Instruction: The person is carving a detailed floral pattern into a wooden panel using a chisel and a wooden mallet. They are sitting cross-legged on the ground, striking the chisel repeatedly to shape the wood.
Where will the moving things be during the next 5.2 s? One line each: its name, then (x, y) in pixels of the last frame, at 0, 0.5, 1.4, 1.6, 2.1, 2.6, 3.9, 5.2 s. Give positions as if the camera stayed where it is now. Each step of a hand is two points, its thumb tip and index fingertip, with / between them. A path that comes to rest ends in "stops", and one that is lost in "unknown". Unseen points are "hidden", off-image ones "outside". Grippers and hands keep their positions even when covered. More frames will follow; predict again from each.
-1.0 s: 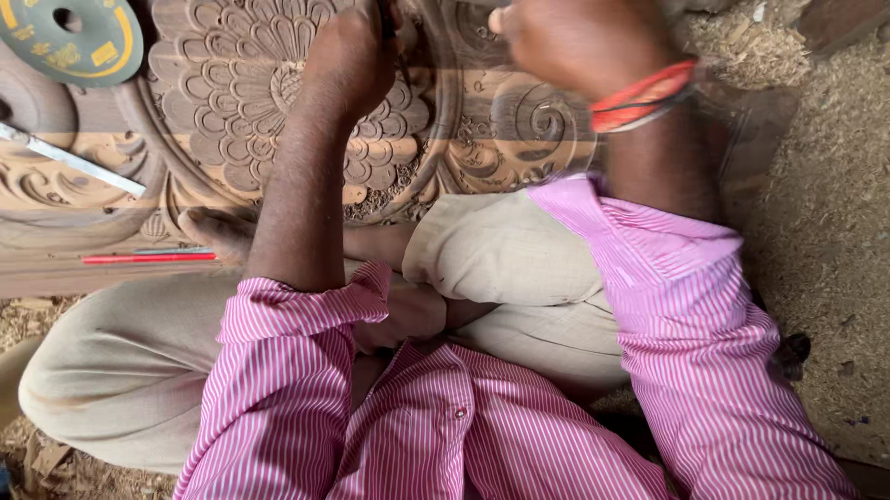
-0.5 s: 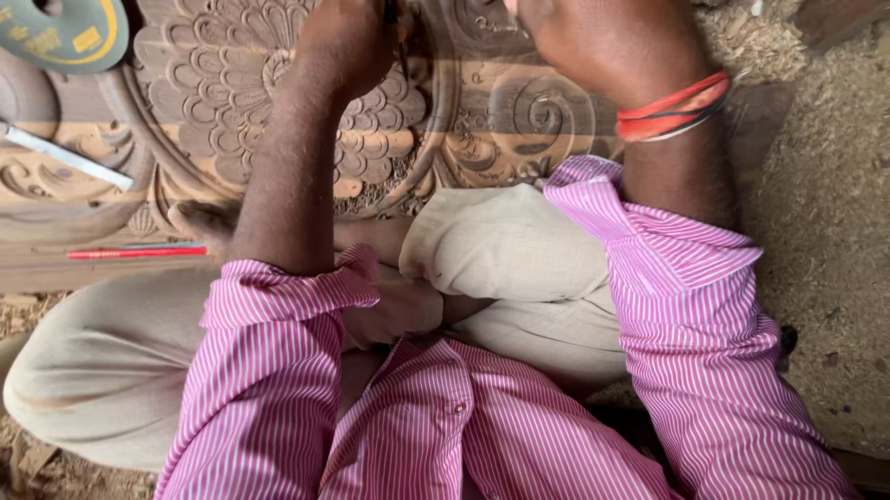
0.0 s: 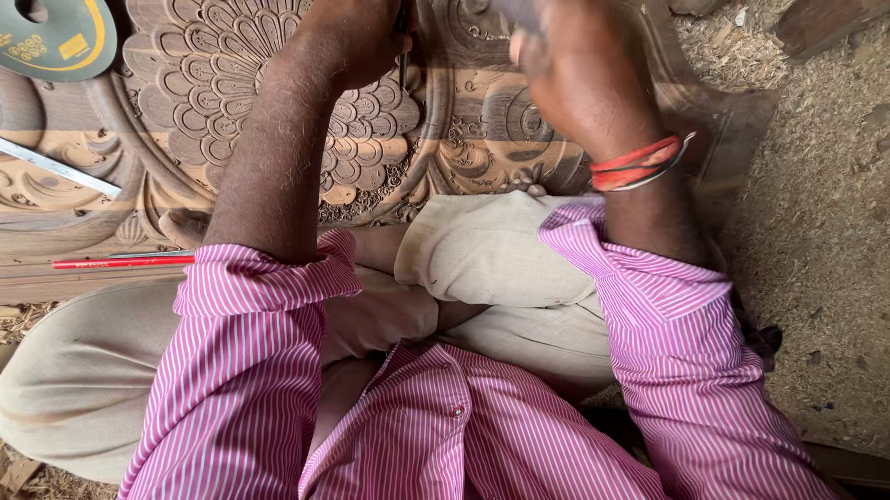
thin metal chisel: (403, 28) (408, 33) (417, 44) (415, 44) (418, 46) hidden (432, 63) (436, 76)
dark wooden mallet stick: (517, 11) (526, 21) (558, 31) (572, 37) (562, 41) (548, 42) (555, 64) (527, 106)
left hand: (405, 36)/(398, 27) (385, 43)/(391, 26) (411, 73)/(400, 47) (413, 65)/(407, 42) (422, 72)/(409, 44) (417, 70)/(405, 50) (416, 74)/(417, 60) (414, 89)/(432, 70)
right hand: (513, 51)/outside (528, 48)/(553, 16) (534, 48)/(557, 15) (551, 50)/(570, 14) (540, 49)/(567, 36) (518, 49)/(544, 40) (524, 87)/(555, 40) (500, 129)/(564, 46)

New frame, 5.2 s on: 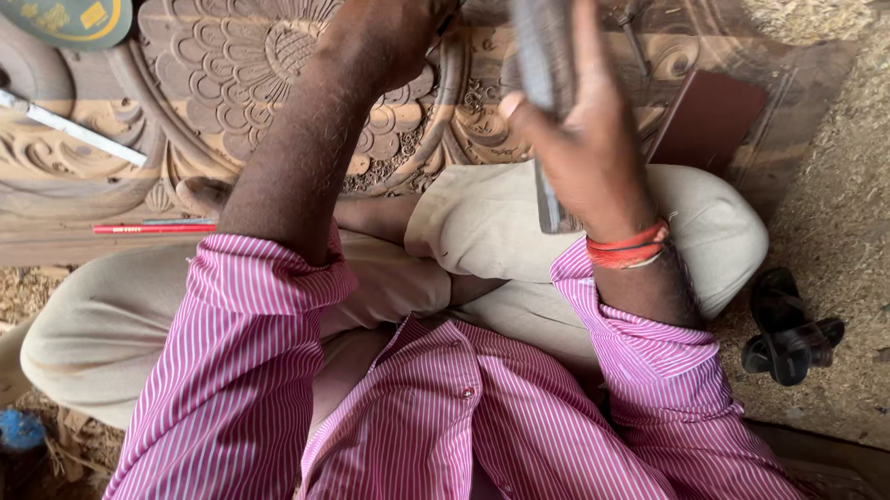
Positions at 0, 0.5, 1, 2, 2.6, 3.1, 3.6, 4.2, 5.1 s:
thin metal chisel: (445, 25) (455, 23) (463, 25) (462, 52) (373, 37) (310, 56) (270, 106) (307, 127) (336, 94)
dark wooden mallet stick: (545, 76) (564, 77) (526, 83) (529, 91) (543, 87) (539, 130) (530, 149) (546, 133) (504, 63)
left hand: (420, 42)/(440, 17) (425, 29)/(449, 15) (428, 33)/(460, 17) (445, 46)/(460, 45) (367, 65)/(363, 52) (319, 89)/(319, 79) (268, 94)/(283, 109) (336, 123)/(334, 116) (351, 76)/(353, 65)
right hand: (511, 106)/outside (522, 91)/outside (495, 103)/(595, 3) (506, 113)/(570, 60) (531, 103)/(567, 45) (514, 143)/(531, 98) (508, 143)/(514, 142) (521, 157)/(521, 149) (474, 172)/(504, 90)

